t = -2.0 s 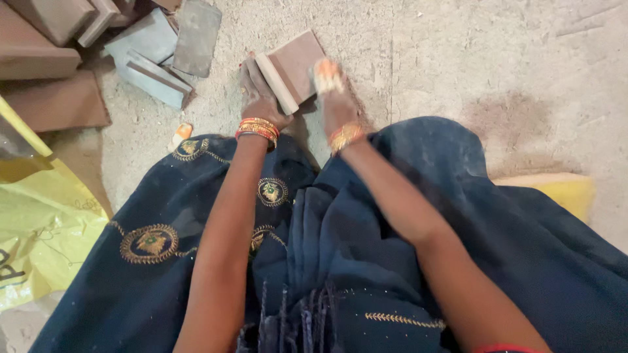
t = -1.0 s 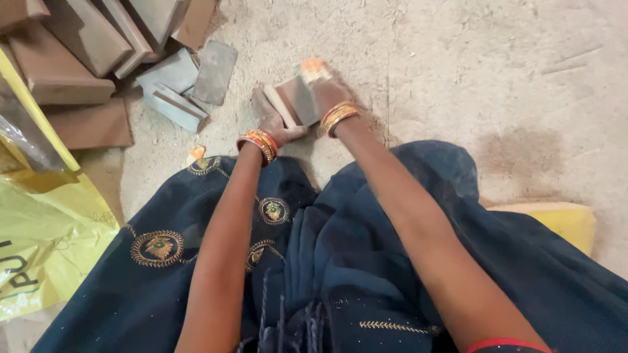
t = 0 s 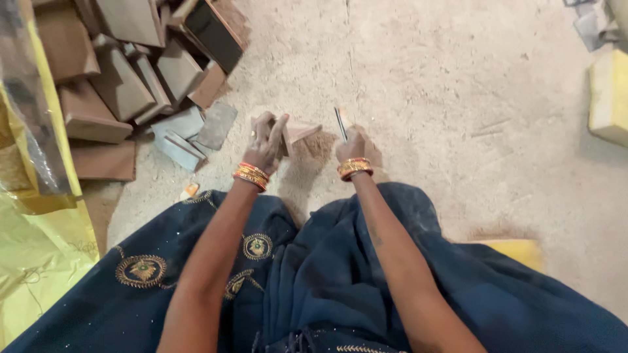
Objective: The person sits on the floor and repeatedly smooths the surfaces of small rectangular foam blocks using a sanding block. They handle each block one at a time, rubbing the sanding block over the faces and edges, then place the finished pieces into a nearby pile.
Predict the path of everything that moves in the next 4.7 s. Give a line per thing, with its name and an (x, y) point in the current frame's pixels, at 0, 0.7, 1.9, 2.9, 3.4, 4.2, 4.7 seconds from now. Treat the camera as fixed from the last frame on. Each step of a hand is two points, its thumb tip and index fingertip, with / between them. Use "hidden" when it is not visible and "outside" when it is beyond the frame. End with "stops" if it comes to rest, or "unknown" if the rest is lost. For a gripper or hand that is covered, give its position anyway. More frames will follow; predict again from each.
brown L-shaped block: (294, 135) (279, 153) (284, 152) (283, 154) (282, 155) (281, 155) (287, 151)
gray sanding pad: (341, 125) (293, 152) (270, 151) (302, 173) (309, 168) (308, 155) hidden
left hand: (276, 151)/(284, 114) (255, 145)/(240, 136) (249, 143)/(244, 141) (249, 146)/(251, 144) (249, 145)/(249, 143) (251, 144)/(250, 142) (245, 146)/(243, 143)
right hand: (343, 138)/(342, 136) (303, 160)/(290, 134) (282, 159)/(280, 144) (302, 193)/(306, 177) (311, 179)/(308, 155) (309, 168)/(299, 145) (265, 158)/(259, 143)

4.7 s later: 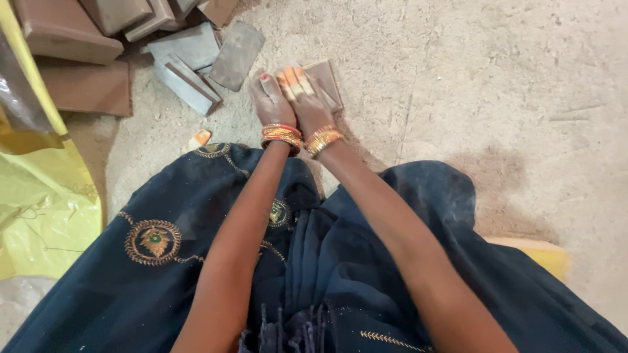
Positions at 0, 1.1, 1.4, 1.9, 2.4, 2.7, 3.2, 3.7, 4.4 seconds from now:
brown L-shaped block: (314, 88) (290, 84) (290, 84) (301, 87) (304, 95) (300, 97) (302, 95) (304, 95) (305, 87)
gray sanding pad: hidden (296, 104) (320, 94) (292, 91) (290, 84) (305, 117) (307, 104) (331, 98) (308, 106)
left hand: (265, 76)/(262, 70) (243, 190)/(257, 177) (258, 164)/(251, 163) (258, 68)/(256, 53) (258, 81)/(255, 65) (259, 84)/(257, 68) (263, 78)/(257, 67) (270, 75)/(263, 63) (278, 67)/(264, 59)
right hand: (288, 96)/(282, 74) (303, 139)/(307, 118) (316, 117)/(317, 90) (284, 111)/(277, 83) (286, 115)/(280, 87) (300, 141)/(290, 114) (309, 126)/(297, 100) (343, 123)/(325, 90) (312, 126)/(300, 96)

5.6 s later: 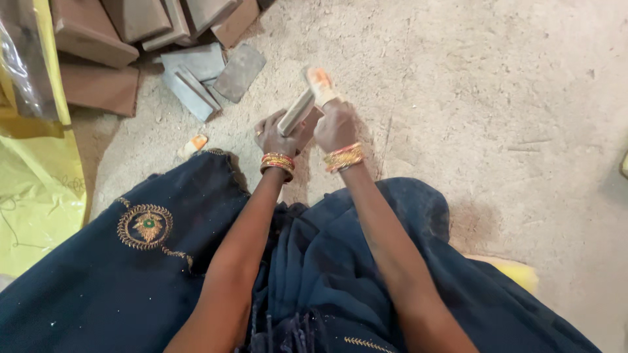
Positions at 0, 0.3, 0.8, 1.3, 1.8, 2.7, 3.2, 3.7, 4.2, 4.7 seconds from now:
brown L-shaped block: (299, 113) (302, 122) (314, 123) (318, 114) (325, 103) (330, 96) (322, 103) (319, 108) (324, 108) (328, 108)
gray sanding pad: (312, 80) (292, 115) (292, 133) (334, 93) (328, 105) (330, 114) (318, 112) (321, 107) (328, 98) (346, 81)
left hand: (305, 126)/(287, 114) (296, 130)/(287, 114) (308, 150)/(301, 115) (314, 126)/(308, 93) (325, 128)/(310, 95) (336, 122)/(316, 85) (333, 126)/(312, 89) (334, 128)/(313, 92) (333, 122)/(317, 86) (338, 128)/(318, 88)
right hand: (323, 115)/(317, 97) (314, 143)/(313, 146) (310, 144)/(299, 124) (328, 92)/(336, 81) (310, 108)/(317, 79) (329, 135)/(330, 93) (325, 110)/(306, 96) (319, 99)/(305, 90) (311, 113)/(318, 79) (322, 92)/(323, 66)

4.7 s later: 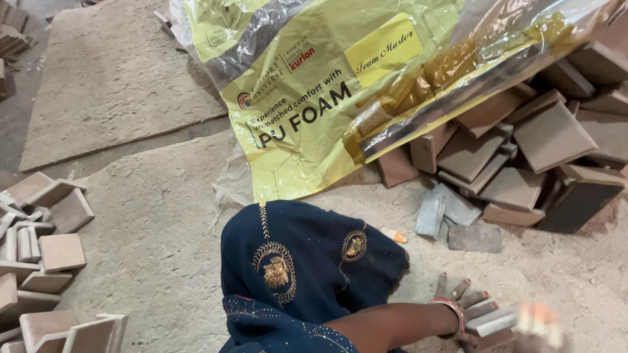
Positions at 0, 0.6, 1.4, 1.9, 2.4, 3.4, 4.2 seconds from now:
brown L-shaped block: (491, 328) (470, 338) (454, 330) (454, 329) (451, 325) (464, 328) (441, 305)
gray sanding pad: (535, 333) outside (536, 346) outside outside outside (475, 304)
left hand: (480, 351)/(500, 305) outside/(465, 314) (443, 348)/(456, 309) (440, 348)/(459, 311) (443, 344)/(466, 304) (439, 335)/(463, 302) (432, 319)/(450, 293)
right hand: (500, 312)/(524, 298) outside/(465, 320) (487, 325)/(490, 314) (483, 331)/(492, 308) (491, 332)/(498, 308) (455, 341)/(469, 321) (456, 330)/(480, 312)

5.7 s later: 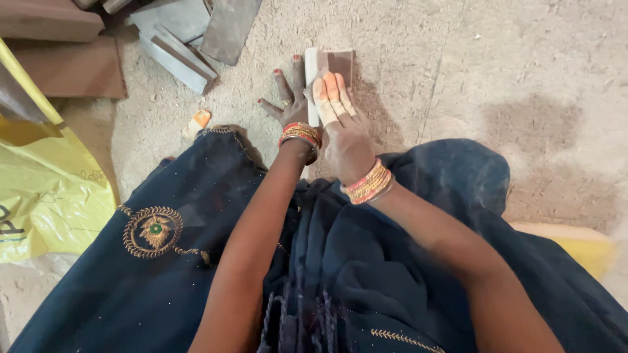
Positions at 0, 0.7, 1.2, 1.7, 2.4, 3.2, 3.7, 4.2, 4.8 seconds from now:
brown L-shaped block: (326, 78) (326, 71) (332, 71) (334, 74) (343, 68) (319, 76) (318, 72) (315, 81) (312, 77)
gray sanding pad: (319, 96) (366, 43) (375, 36) (368, 12) (370, 111) (327, 87) (325, 101) (317, 126) (315, 115)
left hand: (323, 107)/(314, 69) (347, 98)/(318, 53) (349, 96)/(317, 51) (349, 99)/(318, 54) (338, 91)/(325, 49) (325, 99)/(311, 60) (318, 106)/(305, 63) (332, 119)/(308, 84) (329, 124)/(309, 89)
right hand: (332, 104)/(318, 62) (338, 60)/(320, 30) (335, 53)/(317, 23) (338, 56)/(344, 42) (344, 129)/(322, 104) (331, 124)/(323, 86) (321, 112)/(313, 85) (323, 149)/(317, 110) (321, 146)/(318, 107)

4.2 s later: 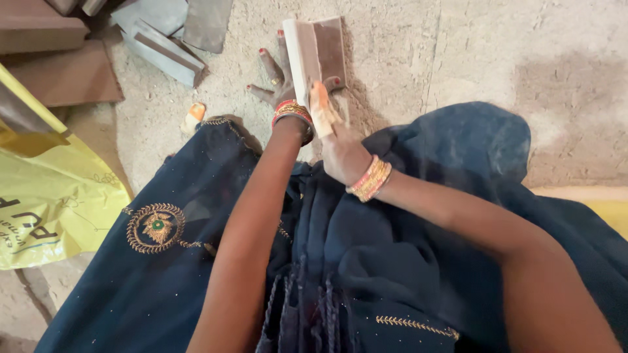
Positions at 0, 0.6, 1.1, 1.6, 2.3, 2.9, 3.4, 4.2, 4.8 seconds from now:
brown L-shaped block: (313, 59) (309, 55) (315, 50) (323, 43) (322, 51) (320, 50) (321, 47) (344, 32) (343, 49)
gray sanding pad: (316, 106) (313, 95) (345, 83) (349, 78) (328, 60) (364, 34) outside (371, 64) (385, 26)
left hand: (334, 97)/(306, 63) (331, 102)/(308, 68) (332, 100)/(311, 67) (326, 70)/(307, 35) (327, 70)/(319, 23) (337, 73)/(311, 33) (342, 66)/(308, 22) (350, 60)/(317, 14) (359, 74)/(322, 26)
right hand: (326, 130)/(314, 89) (324, 127)/(315, 86) (324, 102)/(310, 76) (325, 95)/(304, 73) (340, 101)/(333, 50) (332, 57)/(309, 22) (322, 39)/(300, 1) (341, 102)/(315, 74) (361, 63)/(348, 44)

